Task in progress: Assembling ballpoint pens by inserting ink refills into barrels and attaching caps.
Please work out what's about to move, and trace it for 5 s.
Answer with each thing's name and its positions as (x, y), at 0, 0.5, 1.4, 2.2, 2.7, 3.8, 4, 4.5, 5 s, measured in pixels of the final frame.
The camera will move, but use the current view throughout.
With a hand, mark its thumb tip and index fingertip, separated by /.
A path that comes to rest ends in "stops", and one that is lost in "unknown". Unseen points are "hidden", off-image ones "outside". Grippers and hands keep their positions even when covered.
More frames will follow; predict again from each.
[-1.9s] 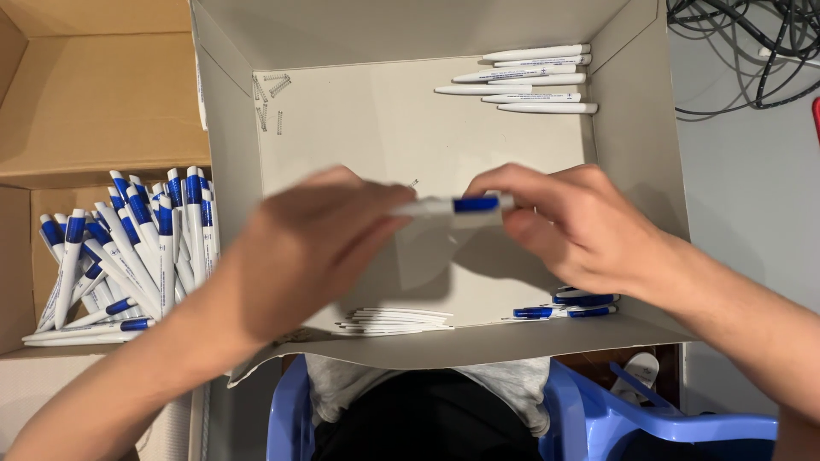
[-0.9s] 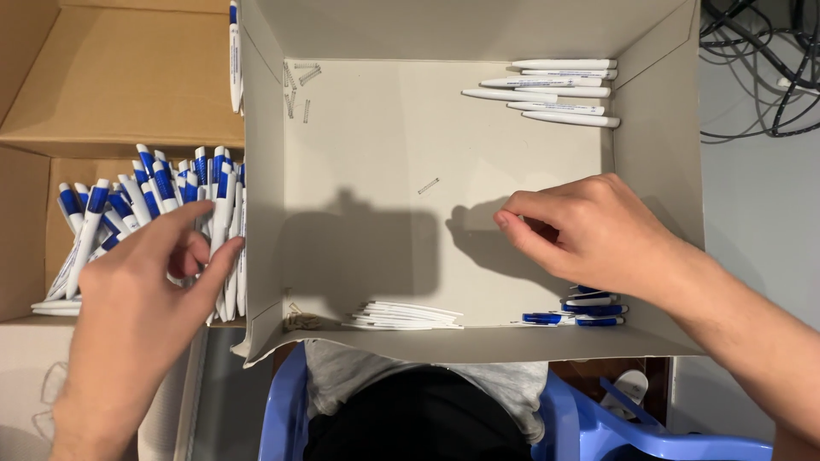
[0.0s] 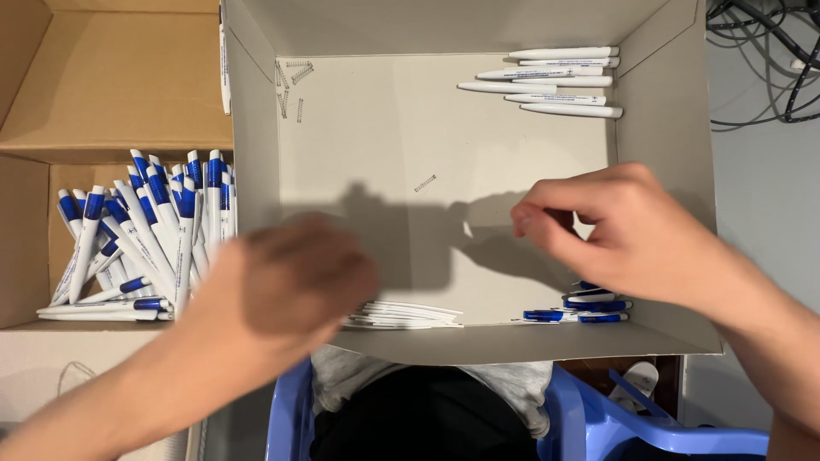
thin white ink refill: hidden hidden (412, 303) (392, 246) (370, 182) (398, 207) (408, 217) (396, 201) (398, 188)
small silver coil spring: (424, 183) (424, 183) hidden hidden hidden (458, 204) (451, 205) (433, 199) (444, 181)
left hand: (338, 263)/(348, 297) (348, 304)/(384, 311) (389, 287)/(387, 299) (401, 270)/(394, 266) (400, 199)/(393, 196) (426, 218)/(437, 210) (432, 222)/(437, 214) (433, 210)/(435, 196) (418, 189)/(418, 196)
right hand: (525, 217)/(522, 235) (516, 185)/(514, 198) (451, 192)/(445, 187) (464, 141)/(473, 136) (508, 204)/(513, 207) (480, 214)/(480, 205) (476, 209)/(474, 201) (461, 198)/(471, 202) (561, 109)/(556, 117)

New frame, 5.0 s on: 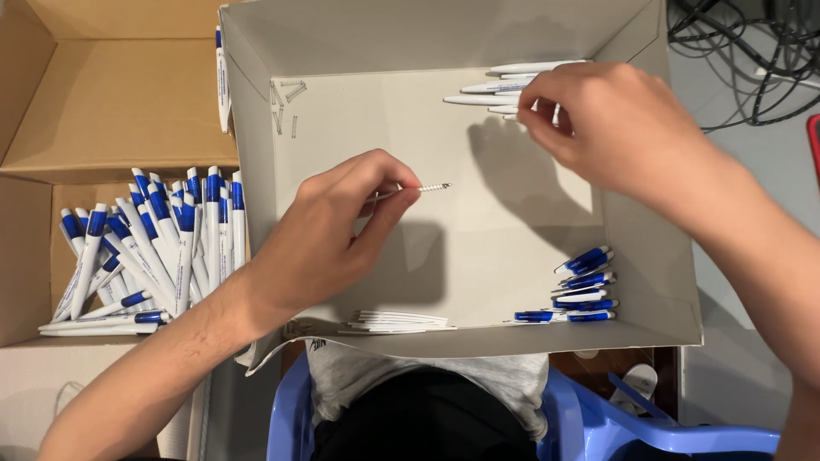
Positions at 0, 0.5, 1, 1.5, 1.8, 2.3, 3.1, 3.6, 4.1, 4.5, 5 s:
white pen barrel: (550, 119) (549, 120) (534, 119) (525, 163) (523, 166) (518, 172) (480, 194) (450, 224) (388, 229) (382, 228) (344, 224)
blue pen cap with white clip: (583, 260) (583, 260) (583, 260) (583, 260) (583, 260) (583, 260) hidden hidden (577, 259) (552, 233) (389, 229)
left hand: (409, 195)/(410, 201) (401, 192)/(397, 201) (396, 188)/(393, 200) (397, 188)/(395, 202) (397, 188)/(393, 206) (399, 192)/(395, 211) (430, 211)/(427, 140) (426, 236)/(434, 212) (379, 240)/(389, 221) (387, 238)/(395, 219) (404, 272)/(370, 225)
right hand: (541, 117)/(537, 125) (553, 124)/(557, 122) (533, 141)/(537, 133) (539, 175)/(544, 161) (534, 177)/(539, 164) (531, 183)/(532, 168) (488, 208)/(474, 196) (493, 247)/(472, 227) (586, 270)/(583, 258) (552, 245)/(552, 238) (393, 239)/(388, 228)

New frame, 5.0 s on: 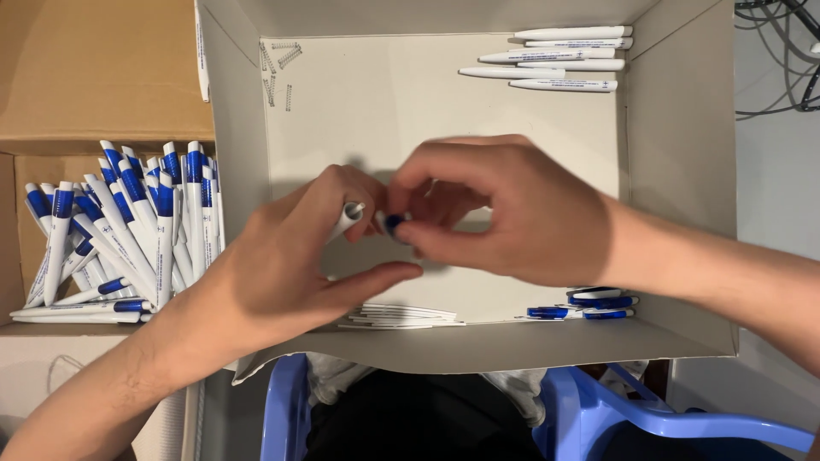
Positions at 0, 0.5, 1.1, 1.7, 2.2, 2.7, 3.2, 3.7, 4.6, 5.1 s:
white pen barrel: (343, 222) (223, 206) (266, 210) (267, 184) (293, 183) (389, 201) stops
blue pen cap with white clip: (395, 224) (299, 180) (314, 188) (315, 169) (363, 181) (433, 214) (430, 212) (433, 215) (430, 217) (433, 207)
left hand: (410, 274)/(373, 220) (314, 193)/(243, 200) (321, 208)/(289, 200) (324, 191)/(287, 190) (371, 216)/(325, 198) (438, 247)/(401, 209) (434, 241)/(397, 208) (437, 246)/(407, 206) (435, 240)/(403, 210) (434, 233)/(390, 215)
right hand: (400, 239)/(394, 226) (332, 266)/(341, 288) (295, 283)/(278, 291) (318, 275)/(283, 280) (452, 198)/(458, 196) (459, 210)/(464, 206) (459, 202)/(454, 200) (455, 203)/(461, 202) (455, 219)/(440, 205) (460, 210)/(438, 195)

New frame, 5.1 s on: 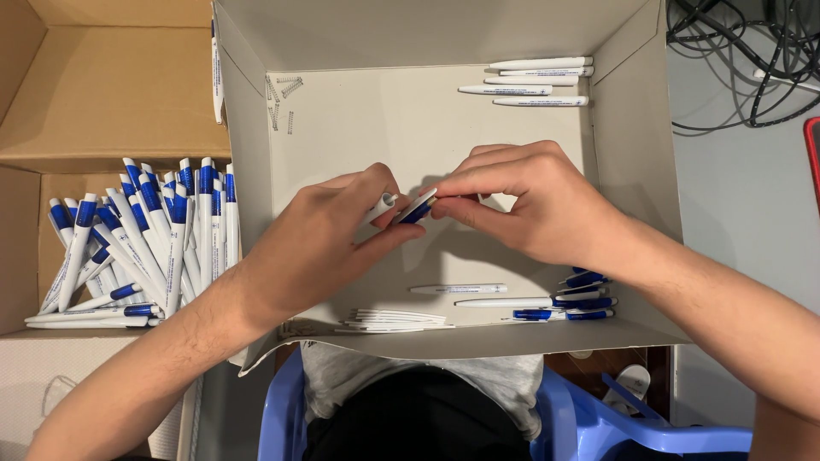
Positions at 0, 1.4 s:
right hand: (440, 211)/(420, 197) (428, 226)/(425, 201)

